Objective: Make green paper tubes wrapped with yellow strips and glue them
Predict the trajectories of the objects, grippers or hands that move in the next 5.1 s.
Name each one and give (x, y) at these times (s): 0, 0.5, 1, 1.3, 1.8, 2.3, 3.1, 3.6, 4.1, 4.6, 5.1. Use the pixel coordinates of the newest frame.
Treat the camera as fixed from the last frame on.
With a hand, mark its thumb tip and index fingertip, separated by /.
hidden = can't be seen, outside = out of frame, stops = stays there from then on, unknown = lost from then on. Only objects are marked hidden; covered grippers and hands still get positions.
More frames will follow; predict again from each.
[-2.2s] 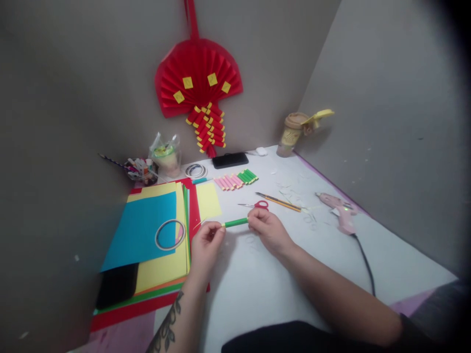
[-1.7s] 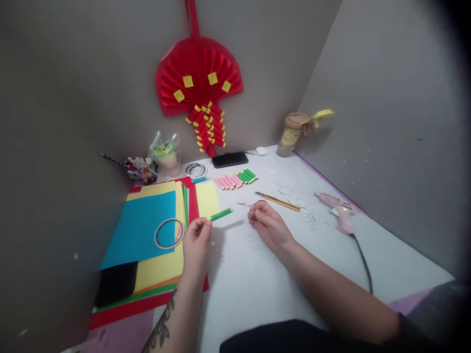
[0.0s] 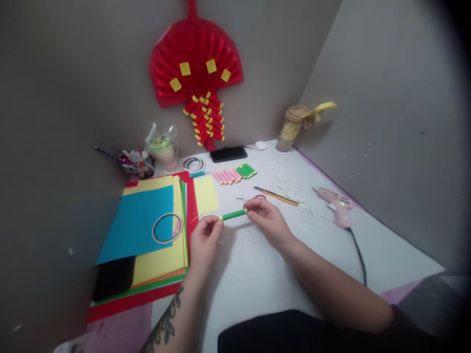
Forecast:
green paper tube with yellow ends: (233, 215) (235, 216) (234, 215) (236, 216) (231, 216) (227, 211) (235, 217) (235, 227) (233, 221) (219, 223) (234, 227)
left hand: (221, 221)/(218, 222) (221, 223)/(220, 223) (221, 224)/(221, 225) (223, 229)/(227, 227) (220, 229)/(223, 230) (215, 223)/(216, 223) (221, 230)/(225, 229) (233, 232)/(237, 222) (231, 231)/(224, 212) (218, 223)/(216, 219) (238, 233)/(237, 228)
right hand: (247, 212)/(247, 206) (248, 212)/(247, 210) (247, 210)/(247, 214) (246, 210)/(248, 215) (253, 201)/(253, 207) (263, 200)/(266, 192) (247, 211)/(249, 214) (246, 220)/(245, 226) (249, 222)/(249, 225) (239, 240)/(238, 243) (238, 229)/(234, 221)

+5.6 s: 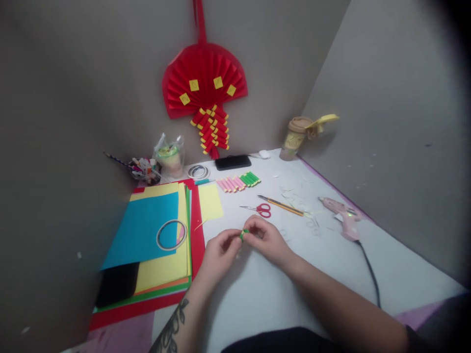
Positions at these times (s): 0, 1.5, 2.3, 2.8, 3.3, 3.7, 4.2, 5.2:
green paper tube with yellow ends: (242, 235) hidden (241, 244) (237, 246) (236, 256) (238, 257) (236, 255) (237, 230)
left hand: (242, 240)/(244, 235) (238, 241)/(242, 240) (236, 240)/(241, 242) (242, 239)/(243, 235) (243, 240)/(239, 243) (244, 241)/(240, 245) (243, 240)/(240, 237) (232, 237)/(234, 229)
right hand: (243, 235)/(245, 235) (242, 236)/(245, 242) (242, 235)/(244, 242) (242, 236)/(245, 238) (243, 241)/(247, 245) (244, 242)/(250, 246) (243, 236)/(242, 242) (247, 222)/(250, 229)

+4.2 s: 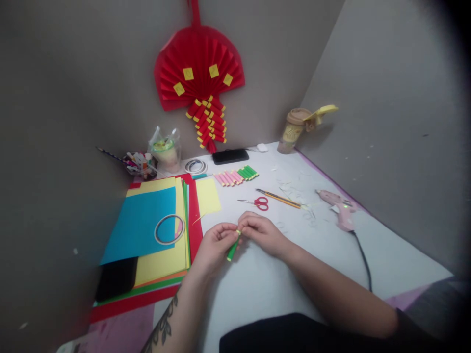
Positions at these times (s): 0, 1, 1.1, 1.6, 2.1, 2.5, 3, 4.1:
green paper tube with yellow ends: (233, 248) (235, 223) (234, 223) (237, 219) (238, 218) (234, 220) (233, 218) (257, 165)
left hand: (241, 233)/(237, 230) (230, 231)/(232, 223) (230, 230)/(231, 223) (230, 228)/(229, 221) (231, 229)/(228, 220) (222, 222)/(226, 232) (226, 224)/(223, 218) (219, 222)/(216, 214)
right hand: (240, 229)/(240, 235) (245, 215)/(247, 222) (245, 215)/(247, 222) (248, 211)/(250, 218) (248, 211)/(251, 217) (246, 219)/(245, 210) (245, 217)/(243, 210) (264, 169)/(264, 167)

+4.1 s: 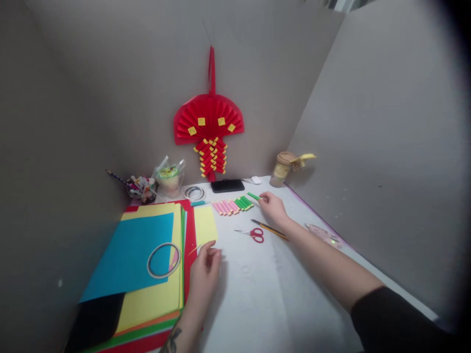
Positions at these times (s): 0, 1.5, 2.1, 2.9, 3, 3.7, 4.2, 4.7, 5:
green paper tube with yellow ends: (255, 197) (249, 200) (237, 225) (232, 255) (232, 255) (230, 257) (233, 255) (257, 199) (251, 202)
left hand: (219, 253)/(215, 244) (217, 252)/(216, 247) (217, 253)/(215, 242) (227, 261)/(229, 254) (228, 260)/(228, 254) (228, 260)/(229, 254) (227, 260)/(226, 252) (222, 257)/(220, 242) (218, 255)/(218, 245)
right hand: (261, 201)/(260, 199) (251, 203)/(249, 200) (245, 222)/(242, 216) (243, 254)/(243, 250) (242, 254)/(243, 252) (242, 257)/(237, 256) (245, 257)/(241, 254) (264, 205)/(261, 201) (256, 206)/(252, 200)

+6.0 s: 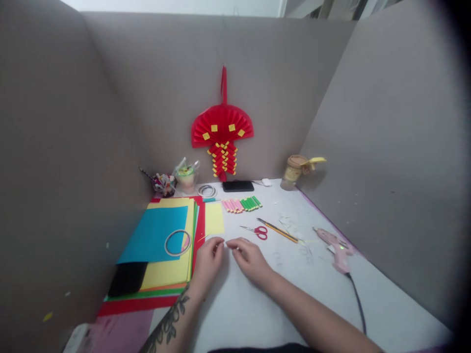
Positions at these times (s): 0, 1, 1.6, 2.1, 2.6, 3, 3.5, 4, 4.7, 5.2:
thin roll of double-sided tape: (177, 242) (177, 242) (180, 243) (169, 219) stops
blue paper sheet: (158, 234) (158, 234) (158, 234) (158, 234) (160, 231) (166, 214) (184, 204) (233, 249) (226, 249) (229, 232)
left hand: (221, 245)/(225, 243) (203, 252)/(202, 257) (180, 256)/(183, 253) (170, 229)/(171, 226) (169, 256)/(173, 241) (151, 217)/(152, 215) (161, 199)/(160, 192) (206, 240)/(204, 229) (199, 241)/(197, 229) (207, 243)/(203, 230)
right hand: (239, 249)/(229, 245) (243, 256)/(236, 257) (241, 258)/(234, 260) (240, 260)/(234, 262) (241, 259)/(235, 262) (241, 258)/(234, 261) (246, 248)/(247, 227) (258, 232)/(255, 221) (254, 245)/(248, 245) (258, 232)/(262, 240)

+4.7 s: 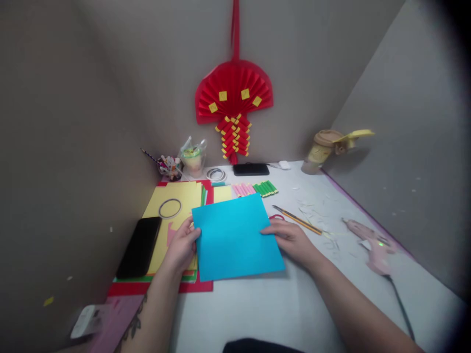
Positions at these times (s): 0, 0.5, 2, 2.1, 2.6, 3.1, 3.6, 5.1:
blue paper sheet: (235, 237) (239, 219) (243, 232) (244, 231) (244, 232) (244, 231) (246, 231) (245, 236)
left hand: (204, 228)/(202, 214) (213, 230)/(210, 216) (214, 231)/(211, 224) (214, 231)/(211, 224) (213, 231)/(210, 224) (214, 231)/(210, 224) (215, 232)/(211, 225) (214, 231)/(211, 231)
right hand: (268, 235)/(260, 234) (273, 221)/(277, 230) (272, 221)/(279, 219) (272, 221)/(276, 215) (276, 217)/(277, 221) stops

